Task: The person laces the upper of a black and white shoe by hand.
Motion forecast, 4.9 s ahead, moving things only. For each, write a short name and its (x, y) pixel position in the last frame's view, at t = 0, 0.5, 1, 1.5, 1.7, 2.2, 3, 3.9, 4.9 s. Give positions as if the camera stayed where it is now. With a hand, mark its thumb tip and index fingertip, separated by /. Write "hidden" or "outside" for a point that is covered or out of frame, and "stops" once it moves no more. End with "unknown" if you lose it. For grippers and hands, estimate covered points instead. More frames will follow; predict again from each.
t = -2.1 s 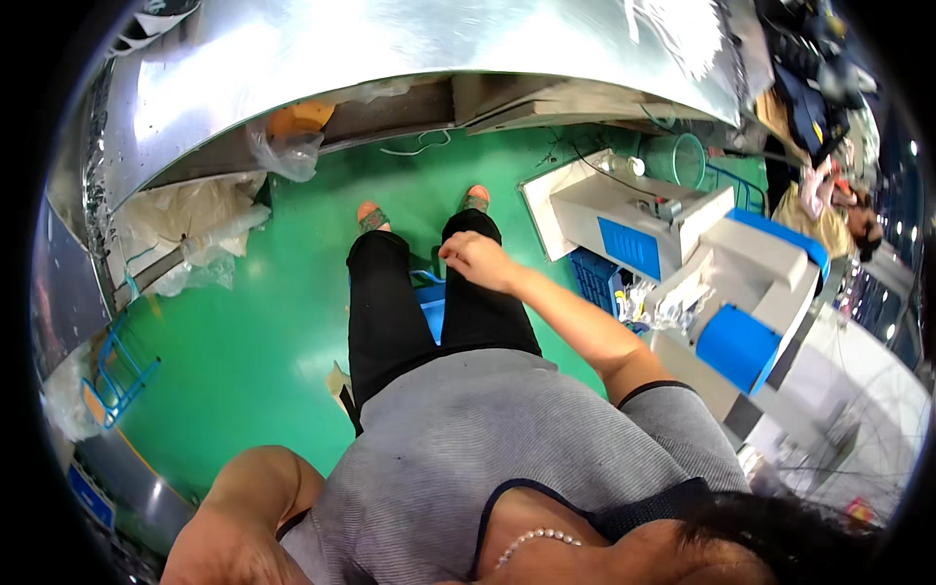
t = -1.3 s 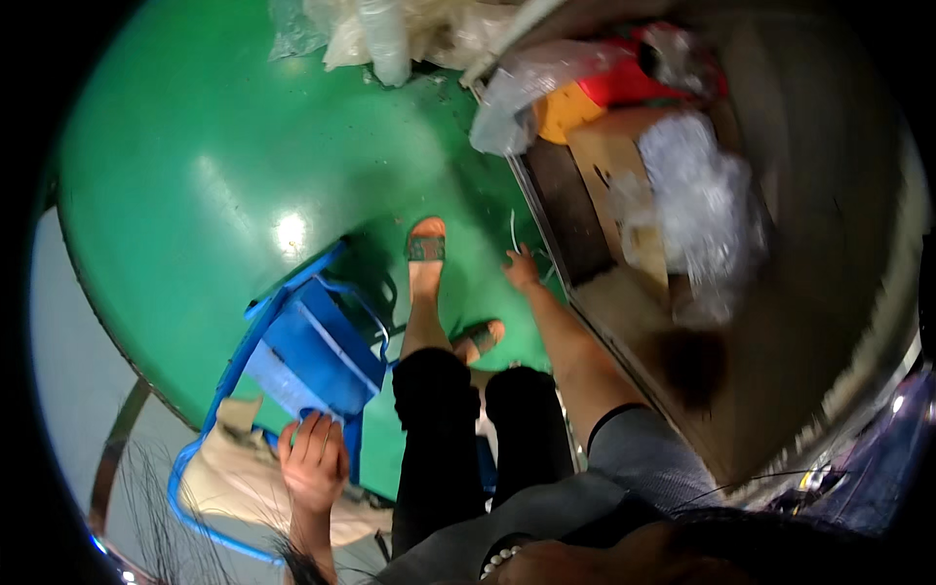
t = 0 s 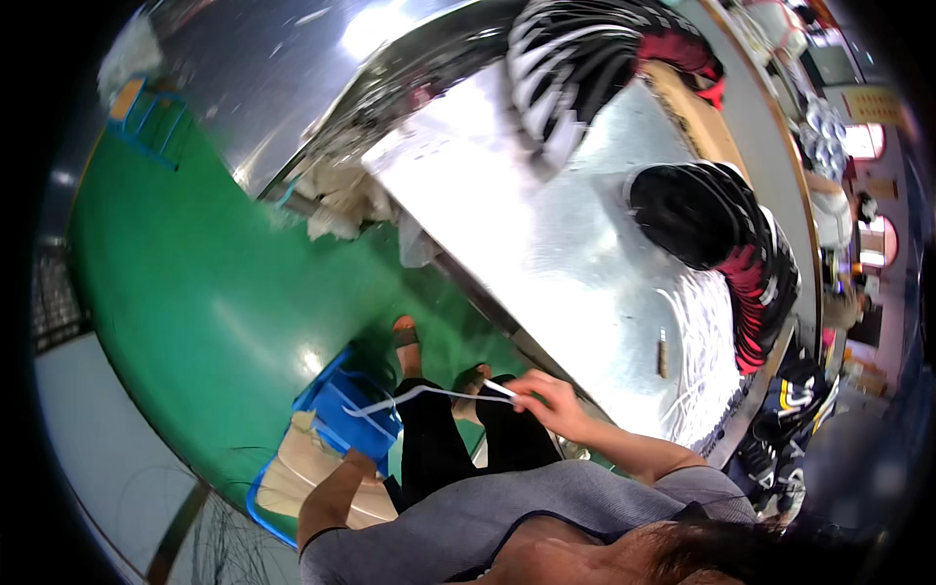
white shoelace: (431, 390) (731, 375) (752, 326) (740, 344) (755, 386) (639, 477) hidden (684, 471) (762, 421)
blue chair with cardboard padding: (336, 431) (365, 408) (439, 400) hidden hidden hidden hidden hidden hidden
left hand: (386, 479)/(378, 464) (399, 455)/(395, 433) (489, 351)/(491, 320) (557, 329)/(554, 333) (548, 317)/(547, 323) (427, 297)/(428, 292) (410, 305)/(402, 298) (642, 380)/(648, 380) (711, 237)/(698, 219)
right hand: (518, 396)/(508, 388) (595, 406)/(598, 398) (594, 416)/(592, 407) (620, 401)/(610, 392) (603, 394)/(599, 387) (559, 429)/(554, 428) (493, 407)/(491, 409) (641, 386)/(639, 379) (672, 361)/(669, 358)

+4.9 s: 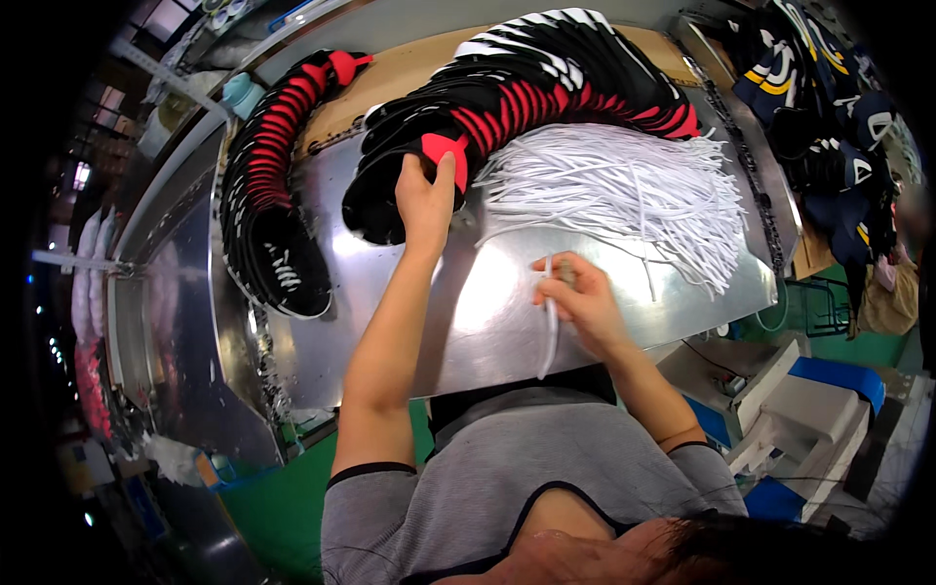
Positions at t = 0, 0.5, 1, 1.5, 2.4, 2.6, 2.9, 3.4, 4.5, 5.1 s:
white shoelace: (551, 322) (545, 340) (503, 335) (510, 343) (501, 343) (502, 343) (498, 338) (510, 341) (516, 318) (505, 297)
black and white shoe upper: (398, 190) (460, 324) (443, 323) (456, 312) (451, 325) (451, 348) (450, 315) (459, 314) (451, 269) (460, 290)
small wooden-handled awl: (565, 275) (565, 288) (517, 290) (526, 306) (534, 324) (537, 314) (542, 300) (548, 277) (572, 377) (521, 273)
left hand: (446, 157)/(432, 160) (380, 340)/(384, 318) (460, 295)/(469, 327) (470, 304)/(490, 301) (479, 321)/(483, 314) (489, 327)/(490, 315) (483, 318)/(482, 302) (487, 320)/(485, 303) (456, 307)/(447, 286) (498, 306)/(485, 297)
right hand: (546, 281)/(546, 279) (545, 293)/(540, 289) (498, 293)/(496, 296) (503, 309)/(501, 314) (513, 325)/(512, 320) (508, 319)/(509, 322) (507, 302)/(511, 300) (519, 303)/(529, 268) (551, 389)/(555, 385) (499, 278)/(497, 266)

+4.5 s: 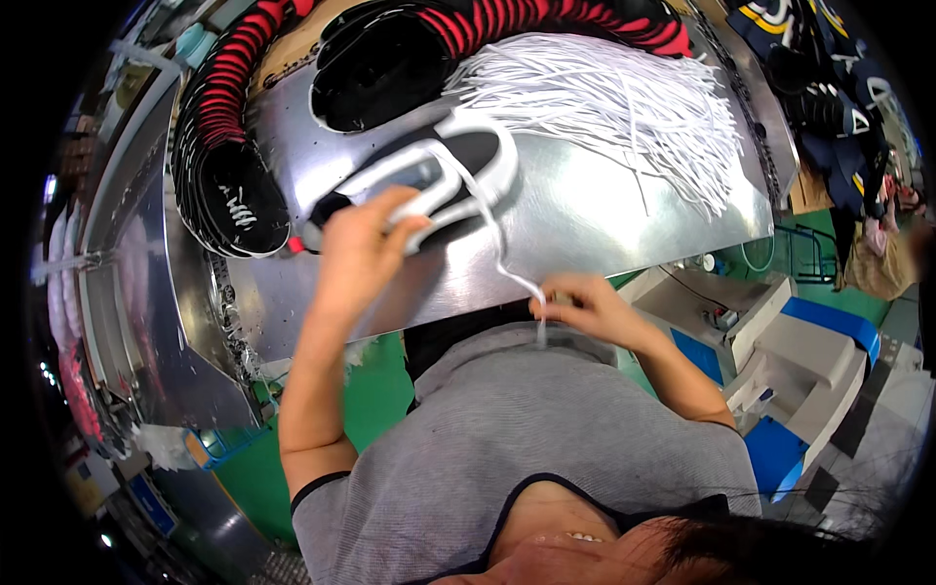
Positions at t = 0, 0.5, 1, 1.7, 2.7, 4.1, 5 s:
white shoelace: (494, 234) (480, 208) (486, 184) (499, 247) (460, 224) (513, 230) (519, 235)
black and white shoe upper: (417, 178) (429, 204) (440, 201) (434, 225) (442, 197) (482, 205) (486, 214)
small wooden-handled awl: (562, 300) (498, 181) (526, 233) (596, 210) (554, 189) (545, 195) hidden
left hand: (424, 220)/(413, 199) (473, 219)/(458, 212) (473, 207)/(458, 212) (451, 266)/(458, 252) (405, 210)/(400, 210) (503, 190)/(503, 199) (503, 226)/(501, 202)
right hand: (539, 313)/(542, 310) (473, 186)/(470, 173) (504, 231)/(507, 227) (555, 222)/(555, 211) (524, 195)/(536, 174) (518, 201)/(525, 180) (528, 220)/(538, 218)

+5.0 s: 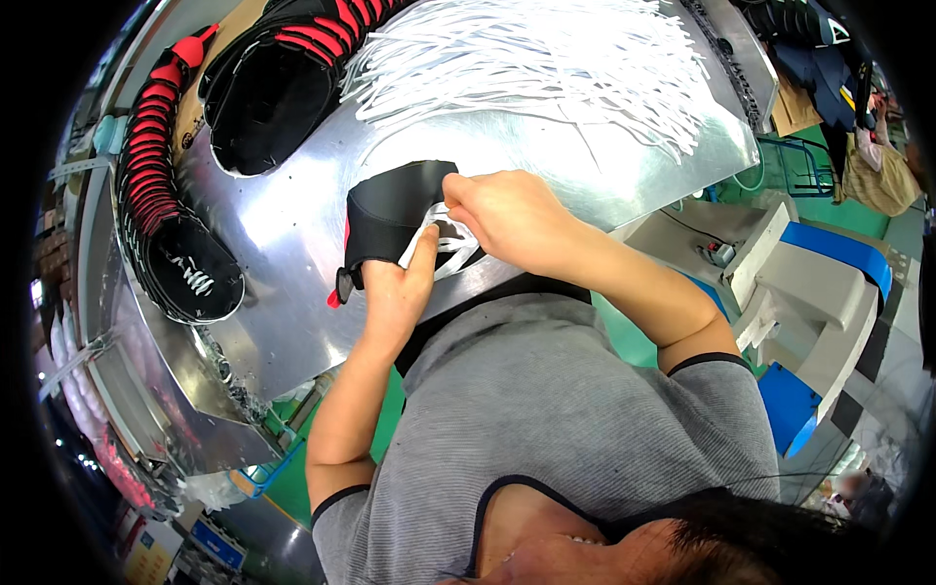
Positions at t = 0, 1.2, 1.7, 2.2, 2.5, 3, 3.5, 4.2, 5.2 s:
white shoelace: (450, 234) (447, 218) (442, 213) (443, 217) (436, 202) (416, 232) (446, 224) (443, 257) (452, 236)
black and white shoe upper: (409, 222) (404, 208) (406, 203) (412, 196) (409, 202) (397, 205) (419, 223) (400, 243) (409, 227)
small wooden-handled awl: hidden (438, 152) (452, 130) (481, 229) (460, 224) (421, 216) (480, 131) (440, 202) (502, 203)
left hand: (430, 230)/(423, 204) (420, 218)/(422, 223) (420, 250)/(420, 244) (423, 233)/(410, 222) (439, 245)/(431, 232) (428, 256)/(432, 252) (434, 268)/(432, 259) (416, 236)/(385, 213) (407, 240)/(388, 199)
right hand: (456, 214)/(467, 209) (436, 165)/(436, 150) (449, 145)/(448, 126) (466, 236)/(471, 225) (450, 232)/(455, 215) (432, 235)/(424, 223) (434, 179)/(421, 161) (421, 218)/(419, 198) (477, 216)/(481, 203)

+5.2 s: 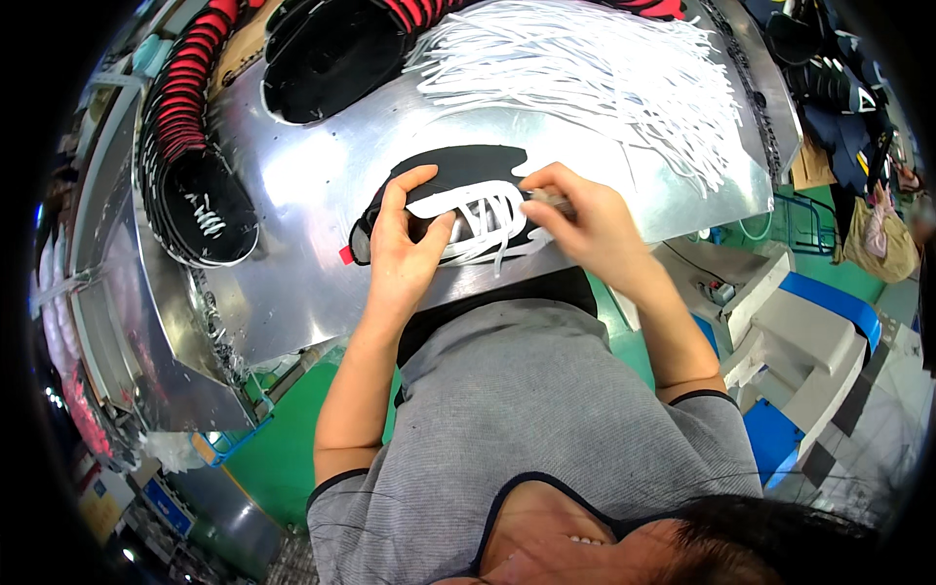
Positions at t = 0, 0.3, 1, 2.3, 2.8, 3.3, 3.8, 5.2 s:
white shoelace: (490, 222) (487, 210) (493, 184) (494, 162) (488, 174) (492, 168) (498, 174) (491, 221)
black and white shoe upper: (450, 205) (452, 191) (461, 177) (449, 140) (447, 170) (449, 170) (459, 169) (462, 204)
small wooden-handled awl: (548, 199) (530, 189) (548, 184) (538, 188) (532, 167) (533, 175) (547, 219) (812, 67)
left hand: (445, 218)/(433, 174) (431, 216)/(429, 186) (476, 215)/(470, 195) (479, 204)/(481, 193) (469, 205)/(464, 182) (484, 203)/(465, 190) (491, 205)/(471, 196) (477, 251)/(476, 242)
right hand: (523, 206)/(527, 195) (509, 195)/(519, 185) (520, 201)/(536, 186) (504, 199)/(509, 200) (505, 181)/(502, 172) (508, 179)/(519, 161) (521, 214)/(525, 216) (743, 44)/(758, 21)

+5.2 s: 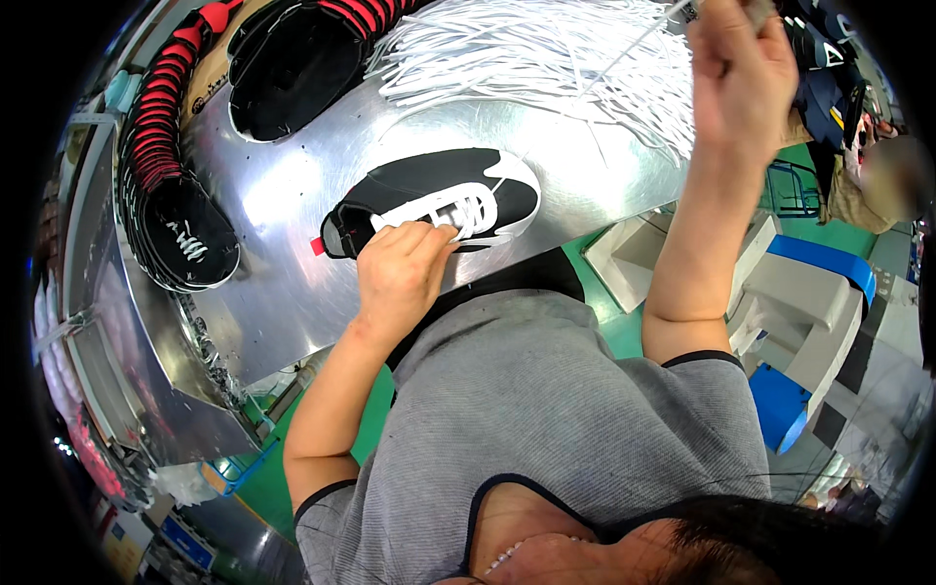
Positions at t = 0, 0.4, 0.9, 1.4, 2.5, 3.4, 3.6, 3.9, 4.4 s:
white shoelace: (462, 214) (441, 223) (451, 217) (451, 221) (437, 230) (444, 222) (441, 219) (441, 217) (450, 210)
black and white shoe upper: (431, 200) (408, 218) (401, 211) (408, 212) (400, 201) (409, 205) (411, 200) (414, 200) (420, 196)
small wooden-handled awl: (756, 12) (472, 183) (461, 169) (472, 175) hidden (460, 170) (473, 201) (466, 196) (504, 247)
left hand: (452, 245)/(449, 236) (418, 230)/(378, 193) (419, 199)/(413, 183) (435, 207)/(417, 192) (424, 216)/(430, 193) (432, 231)/(420, 191) (435, 218)/(418, 179) (419, 201)/(412, 171) (406, 205)/(402, 173)
right hand: (683, 0)/outside (450, 208)/(443, 195) (437, 182)/(431, 176) (444, 188)/(441, 176) (432, 213)/(444, 195) (455, 176)/(453, 160) (457, 204)/(448, 187) (452, 220)/(444, 209) (472, 255)/(463, 245)

